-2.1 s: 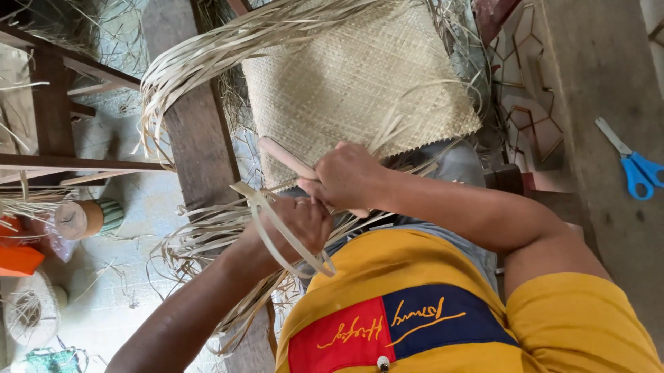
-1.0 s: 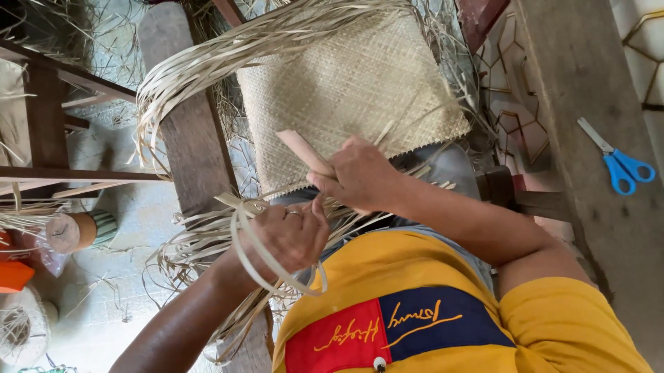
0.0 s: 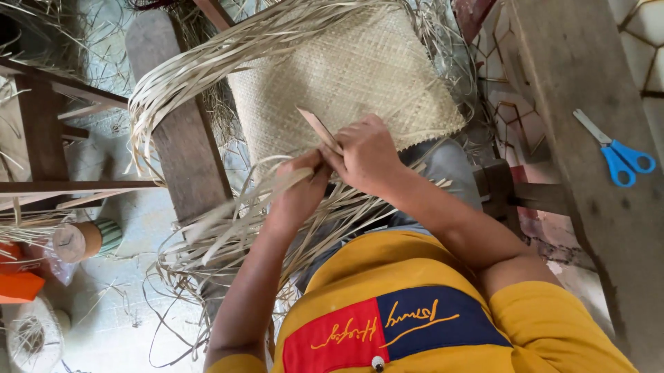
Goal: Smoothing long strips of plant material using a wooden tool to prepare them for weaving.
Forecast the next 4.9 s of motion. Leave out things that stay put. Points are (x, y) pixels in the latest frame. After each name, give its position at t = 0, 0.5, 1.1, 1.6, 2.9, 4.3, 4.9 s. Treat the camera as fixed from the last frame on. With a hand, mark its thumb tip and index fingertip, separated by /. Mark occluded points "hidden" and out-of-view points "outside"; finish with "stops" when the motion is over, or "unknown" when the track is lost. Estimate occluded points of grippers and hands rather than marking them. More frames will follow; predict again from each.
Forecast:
flat wooden smoothing tool: (324, 133) (326, 118) (321, 101) (379, 75) (349, 79) (283, 184) (277, 207)
long pale plant strips: (296, 176) (323, 195) (291, 248) (294, 223) (262, 229) (274, 217) (272, 226)
left hand: (330, 163)/(329, 173) (323, 206)/(323, 222) (279, 299)/(263, 328) (280, 232)/(283, 225) (263, 222)/(266, 245) (296, 204)/(296, 203) (293, 213)/(299, 203)
right hand: (320, 146)/(342, 157) (323, 130)/(342, 147) (323, 115)/(339, 135) (334, 77)/(357, 71) (331, 106)/(331, 117) (289, 190)/(311, 197) (282, 207)/(307, 205)

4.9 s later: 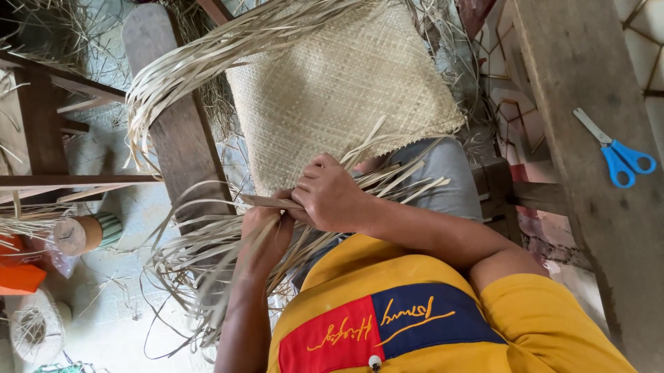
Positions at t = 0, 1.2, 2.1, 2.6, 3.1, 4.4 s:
flat wooden smoothing tool: (275, 203) (360, 23) (371, 33) (283, 180) (353, 76) outside
long pale plant strips: (270, 222) (281, 196) (288, 232) (294, 231) (224, 190) (262, 200)
left hand: (291, 209)/(298, 199) (277, 204)/(283, 204) (279, 256)/(289, 261) (297, 212)/(298, 223) (190, 213)/(172, 205) (253, 217)/(264, 222)
right hand: (280, 203)/(305, 200) (311, 106)/(315, 71) (368, 38)/(376, 57) (281, 191)/(292, 185) (349, 92)/(364, 112) outside/(410, 22)

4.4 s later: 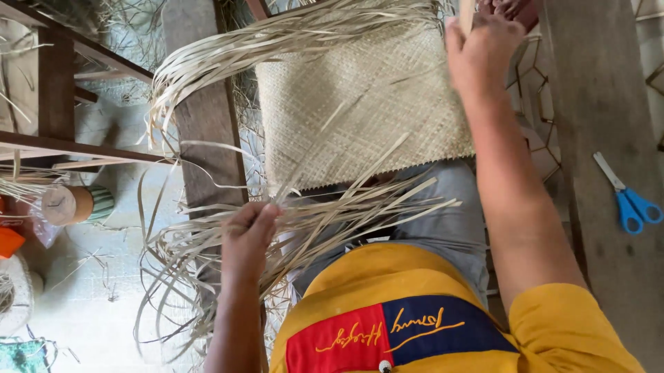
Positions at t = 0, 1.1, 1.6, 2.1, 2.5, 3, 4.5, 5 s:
flat wooden smoothing tool: (467, 15) (440, 47) (346, 126) (364, 108) (340, 151) (342, 130) (376, 97) (429, 42)
long pale plant strips: (285, 192) (323, 207) (331, 198) (264, 199) (318, 189) (317, 201) (329, 203) (314, 225)
left hand: (276, 207)/(285, 213) (326, 207)/(329, 216) (330, 210)/(330, 209) (288, 178)/(278, 150) (341, 179)/(341, 177) (335, 185)/(340, 196) (322, 211)/(329, 221) (309, 240)/(306, 253)
right hand: (447, 20)/(453, 45) (419, 63)/(417, 79) (345, 141)/(357, 146) (365, 123)/(378, 135) (335, 161)/(355, 166) (341, 142)/(358, 148) (357, 106)/(373, 114) (409, 65)/(410, 76)

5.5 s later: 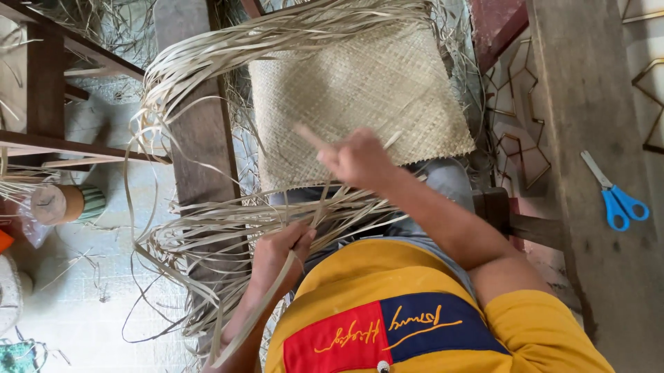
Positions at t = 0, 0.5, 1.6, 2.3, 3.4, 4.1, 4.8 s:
flat wooden smoothing tool: (316, 142) (338, 126) (324, 157) (380, 86) (348, 178) (331, 165) (460, 42)
long pale plant strips: (314, 220) (313, 218) (316, 197) (333, 204) (327, 194) (313, 222) (308, 240)
left hand: (311, 234)/(312, 238) (335, 195)/(317, 167) (336, 187)/(332, 191) (327, 216)/(323, 229) (323, 199)/(328, 205) (318, 207)/(322, 209) (306, 234)/(307, 246)
right hand: (329, 155)/(347, 164) (339, 139)/(358, 152) (322, 164)/(342, 173) (383, 98)/(388, 101) (332, 169)/(338, 171) (333, 165)/(334, 164) (444, 68)/(457, 81)

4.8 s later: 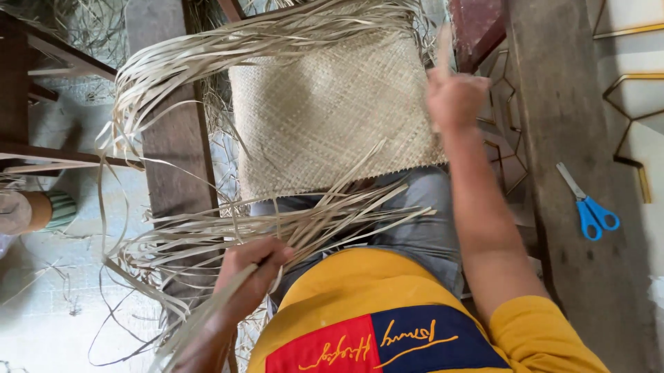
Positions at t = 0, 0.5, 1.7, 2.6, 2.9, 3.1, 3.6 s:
flat wooden smoothing tool: (444, 54) (368, 136) (414, 143) (351, 242) (343, 254) (358, 226) (391, 190)
long pale plant strips: (290, 254) (308, 223) (235, 258) (288, 219) (280, 219) (289, 193) (296, 149)
left hand: (289, 248)/(290, 260) (302, 229)/(300, 237) (171, 218)/(212, 189) (291, 238)/(277, 217) (278, 226)/(282, 227) (326, 244)/(324, 248) (101, 270)/(66, 286)
right hand: (428, 79)/(440, 92) (365, 156)/(367, 153) (391, 158)/(393, 161) (328, 260)/(328, 249) (323, 259)/(330, 263) (335, 242)/(335, 238) (361, 212)/(365, 212)

